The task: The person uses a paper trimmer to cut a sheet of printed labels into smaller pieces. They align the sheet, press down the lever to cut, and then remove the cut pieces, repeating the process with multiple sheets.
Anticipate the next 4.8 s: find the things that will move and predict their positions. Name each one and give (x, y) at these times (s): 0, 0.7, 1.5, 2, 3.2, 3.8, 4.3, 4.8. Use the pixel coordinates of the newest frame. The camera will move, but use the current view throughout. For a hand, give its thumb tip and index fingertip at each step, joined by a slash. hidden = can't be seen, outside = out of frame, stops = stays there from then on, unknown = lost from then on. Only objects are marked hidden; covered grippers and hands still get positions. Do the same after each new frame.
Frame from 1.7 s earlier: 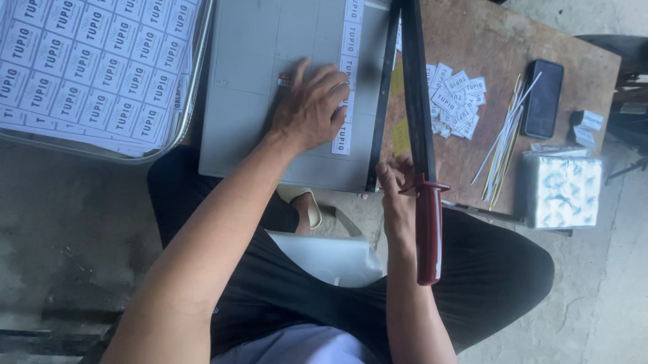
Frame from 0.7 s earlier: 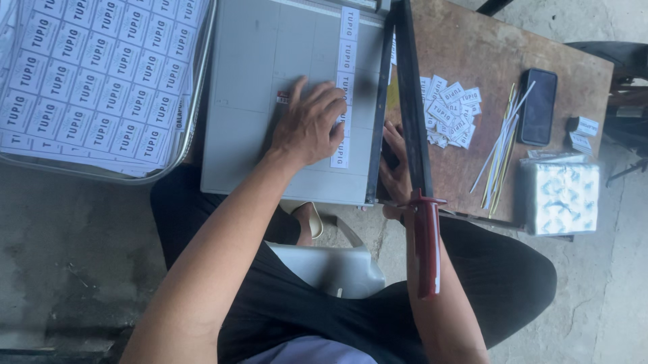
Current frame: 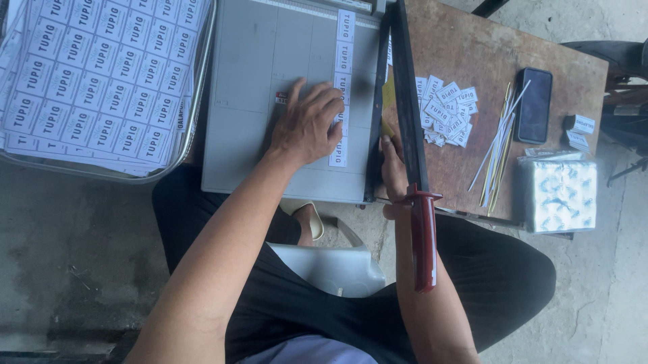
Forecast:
trimmer blade lever with red handle: (413, 150) (413, 150) (413, 150) (413, 150) (414, 163) (388, 162) stops
strip of TUPIG labels: (342, 88) (338, 90) (344, 99) (340, 101) (330, 92) (324, 87) stops
pile of cut labels: (447, 111) (443, 109) (460, 121) (451, 126) (435, 114) stops
left hand: (338, 125)/(339, 110) (329, 125)/(336, 113) (330, 129)/(341, 116) (334, 136)/(344, 117) (363, 105)/(358, 94) (360, 98)/(356, 86) stops
right hand: (385, 139)/(381, 126) (408, 140)/(441, 115) (385, 114)/(416, 67) (400, 114)/(395, 75) (400, 270)/(396, 230) (373, 272)/(374, 255) stops

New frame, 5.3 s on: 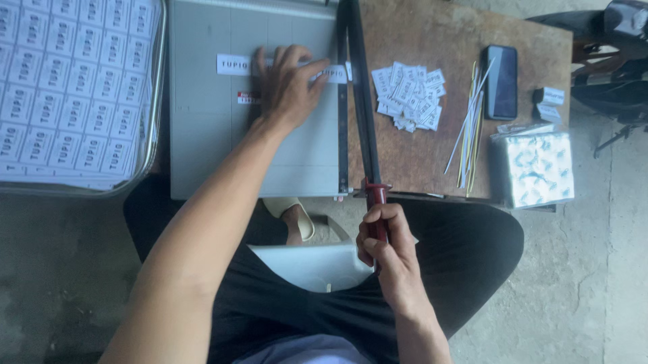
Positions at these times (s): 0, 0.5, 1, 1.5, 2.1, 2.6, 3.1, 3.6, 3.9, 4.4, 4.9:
strip of TUPIG labels: (282, 69) (321, 61) (323, 59) (322, 59) (320, 59) (312, 59) (333, 56) stops
left hand: (325, 75)/(325, 65) (330, 70)/(324, 65) (331, 67)/(327, 60) (330, 67)/(327, 61) (329, 66)/(326, 60) (328, 67)/(327, 56) (331, 60)/(329, 56) (333, 58)/(332, 50) stops
right hand: (370, 243)/(371, 222) (360, 245)/(363, 222) (362, 246)/(359, 224) (358, 246)/(356, 225) (358, 245)/(356, 227) (380, 239)/(377, 214) (366, 242)/(364, 216) (364, 246)/(363, 224) (365, 247)/(363, 225) (363, 246)/(359, 225) (357, 242)/(354, 223)

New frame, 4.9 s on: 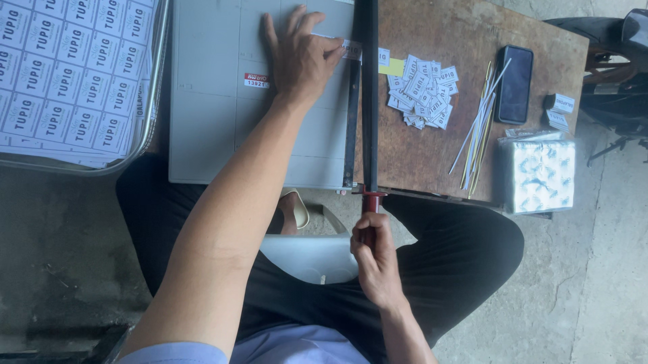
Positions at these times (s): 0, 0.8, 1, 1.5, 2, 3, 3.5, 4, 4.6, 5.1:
trimmer blade lever with red handle: (370, 136) (384, 136) (383, 135) (374, 135) (373, 133) (371, 133) (364, 132) (384, 146) stops
strip of TUPIG labels: (343, 49) (335, 45) (361, 46) (361, 47) (360, 45) (359, 45) (350, 45) (364, 101) hidden hidden
pile of cut labels: (422, 92) (422, 92) (422, 92) (422, 92) (422, 92) (422, 92) (422, 92) (422, 92) (422, 92) (439, 108)
small yellow-backed label: (392, 67) (392, 67) (392, 67) (392, 67) (392, 67) (392, 67) (392, 67) (392, 67) (406, 76) (413, 81)
left hand: (341, 51)/(340, 44) (337, 49)/(334, 44) (346, 49)/(342, 43) (342, 49)/(341, 42) (343, 47)/(342, 40) (342, 47)/(341, 40) (344, 45)/(342, 39) (347, 115)/(349, 112) (356, 121)/(353, 97) (320, 122)/(323, 103)
right hand: (357, 245)/(355, 226) (375, 242)/(371, 220) (372, 244)/(370, 224) (360, 247)/(361, 230) (359, 248)/(359, 230) (354, 245)/(353, 228) (346, 241)/(347, 224) (392, 122)/(404, 101) (372, 86)/(373, 54) (417, 103)/(420, 77)

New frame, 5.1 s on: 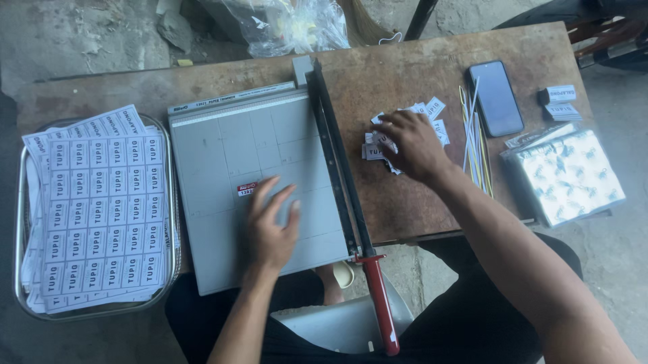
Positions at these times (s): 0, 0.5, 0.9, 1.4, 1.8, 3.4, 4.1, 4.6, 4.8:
trimmer blade lever with red handle: (354, 205) (354, 205) (354, 205) (354, 205) (354, 205) hidden (354, 282) (357, 288) (357, 288)
sheet of TUPIG labels: (104, 215) (101, 212) (112, 206) (103, 202) (103, 214) (324, 231) (259, 232) (257, 222) (259, 219)
pile of cut labels: (407, 136) (406, 140) (400, 190) stops
left hand: (296, 205)/(293, 188) (158, 270)/(120, 253) (164, 268)/(136, 244) (159, 259)/(146, 242) (113, 279)/(103, 267) (356, 253)/(348, 204) (334, 250)/(305, 176) (330, 244)/(307, 168) (329, 242)/(307, 168)
right hand: (378, 147)/(370, 126) (389, 131)/(390, 109) (385, 118)/(382, 114) (479, 133)/(488, 111) (457, 248)/(459, 222) unknown

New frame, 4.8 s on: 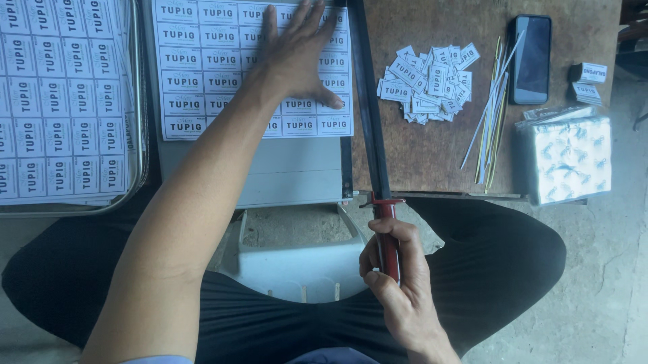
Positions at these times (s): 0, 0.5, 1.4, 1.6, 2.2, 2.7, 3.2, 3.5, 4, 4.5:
trimmer blade lever with red handle: (376, 144) (370, 141) (368, 144) (368, 144) (368, 145) (376, 140) (376, 140) (376, 140) (387, 133) (397, 139)
sheet of TUPIG labels: (254, 68) (253, 64) (253, 70) (252, 71) (251, 73) (246, 67) (262, 75) (288, 107) (300, 94) (298, 82)
thin paper offcut: hidden hidden hidden hidden hidden (353, 85) (365, 102) (513, 84) hidden hidden
left hand: (334, 117)/(332, 12) (339, 113)/(334, 38) (329, 153)/(337, 135) (330, 154)/(336, 135) (329, 154)/(336, 136) (328, 152)/(331, 131) (287, 150)/(269, 115) (299, 138)/(276, 116) (296, 126)/(271, 72) (295, 114)/(267, 61)
right hand: (373, 278)/(373, 227) (369, 271)/(368, 225) (370, 268)/(368, 221) (368, 268)/(367, 221) (368, 267)/(366, 225) (429, 218)/(421, 187) (371, 87)/(368, 85) (491, 127)/(508, 98) (412, 261)/(401, 209) (394, 270)/(399, 249)

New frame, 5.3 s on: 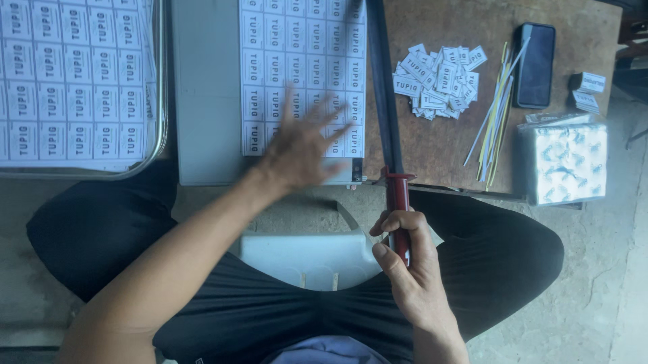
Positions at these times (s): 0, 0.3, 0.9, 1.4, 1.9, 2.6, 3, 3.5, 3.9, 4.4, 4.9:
trimmer blade lever with red handle: (390, 129) (390, 126) (371, 131) (399, 126) (399, 126) (396, 124) (397, 120) (394, 120) (395, 122) (395, 123) (392, 126)
sheet of TUPIG labels: (303, 71) (305, 73) (306, 71) (290, 90) (285, 114) (279, 76) (283, 56) (285, 51) (284, 49) (289, 48) (287, 53)
thin paper offcut: hidden hidden hidden (376, 88) (478, 144) (487, 136) stops
left hand: (346, 161)/(345, 119) (350, 192)/(356, 155) (355, 178)/(351, 151) (325, 113)/(313, 88) (343, 110)/(322, 89) (356, 112)/(358, 23) (360, 99)/(364, 10) (359, 95)/(366, 8) (359, 95)/(368, 5) (357, 117)/(361, 97) (342, 137)/(355, 125)
right hand: (378, 249)/(385, 229) (378, 246)/(386, 227) (357, 240)/(358, 224) (395, 135)/(411, 106) (476, 120)/(480, 106) (381, 237)/(382, 206) (383, 243)/(383, 220) (384, 245)/(383, 221) (385, 247)/(381, 223) stops

